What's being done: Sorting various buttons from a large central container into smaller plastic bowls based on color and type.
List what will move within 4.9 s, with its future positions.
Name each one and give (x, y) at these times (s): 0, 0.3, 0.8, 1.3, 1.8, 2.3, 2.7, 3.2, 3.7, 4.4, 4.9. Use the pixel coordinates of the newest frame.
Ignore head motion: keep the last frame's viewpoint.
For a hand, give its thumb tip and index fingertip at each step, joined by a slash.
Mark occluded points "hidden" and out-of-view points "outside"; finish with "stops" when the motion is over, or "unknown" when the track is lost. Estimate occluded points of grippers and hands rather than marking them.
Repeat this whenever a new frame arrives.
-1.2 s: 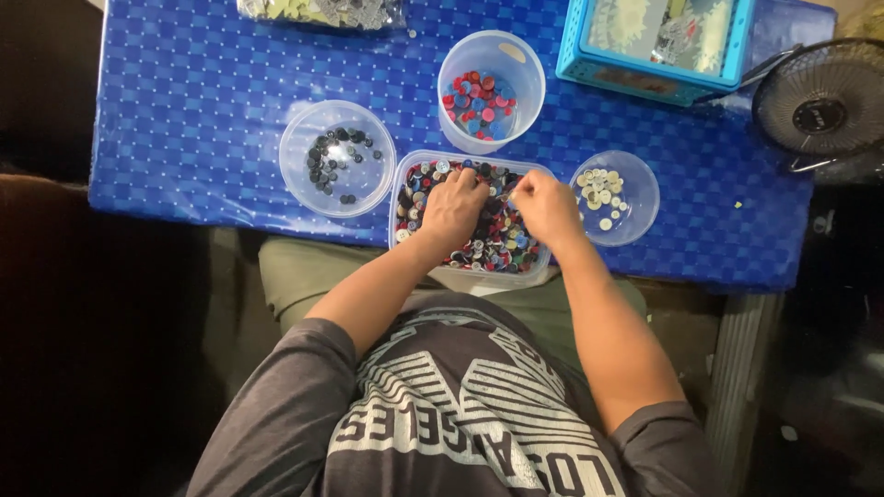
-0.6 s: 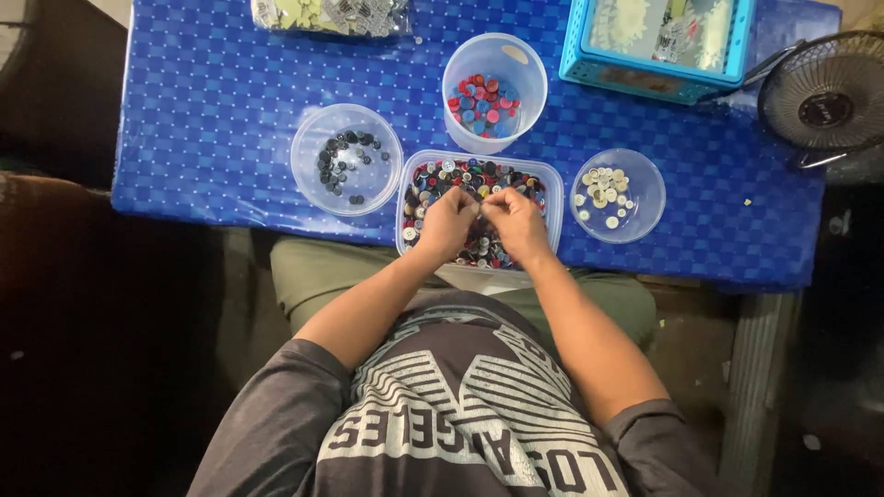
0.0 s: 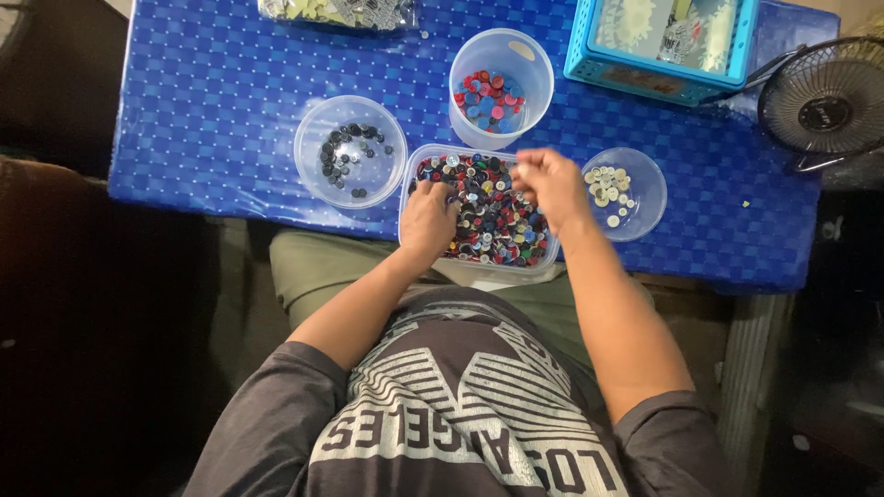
blue button: hidden hidden hidden (474, 198) (486, 154) (502, 93) hidden hidden hidden hidden hidden
left hand: (455, 204)/(450, 195) (460, 207)/(456, 197) (510, 187)/(508, 182) (475, 197)/(472, 201) (456, 215)/(452, 210) (498, 100)/(500, 92) (448, 186)/(434, 190) (438, 193)/(437, 193) (451, 208)/(445, 205) (445, 221)/(437, 215) (487, 142)/(489, 110)
right hand: (521, 167)/(518, 159) (530, 232)/(530, 231) (529, 237)/(526, 235) (524, 212)/(524, 209) (529, 198)/(525, 189) (533, 226)/(529, 221) (534, 223)/(533, 224) (512, 229)/(511, 221) (508, 227)/(503, 219) (524, 171)/(525, 153) (514, 218)/(513, 206)

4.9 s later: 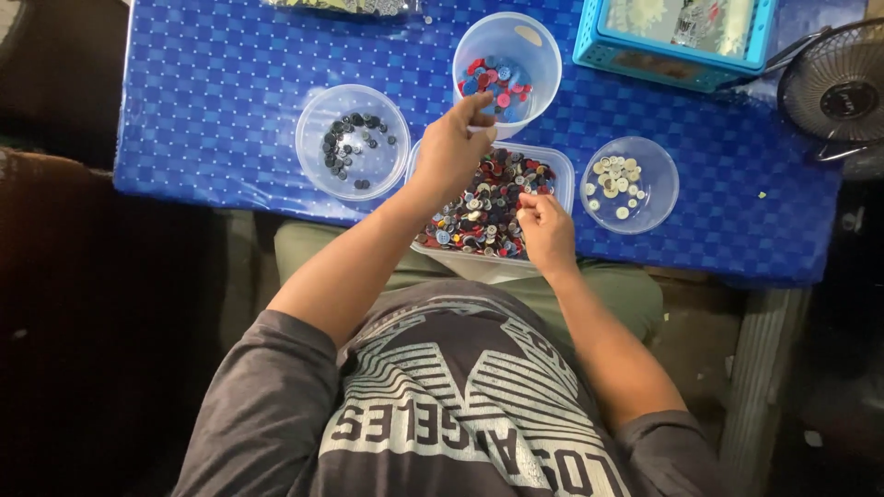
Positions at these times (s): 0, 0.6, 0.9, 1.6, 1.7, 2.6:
left hand: (492, 134)/(494, 101) (452, 206)/(451, 195) (451, 198)/(454, 198) (382, 163)/(370, 156) (398, 175)/(380, 161) (439, 199)/(445, 192)

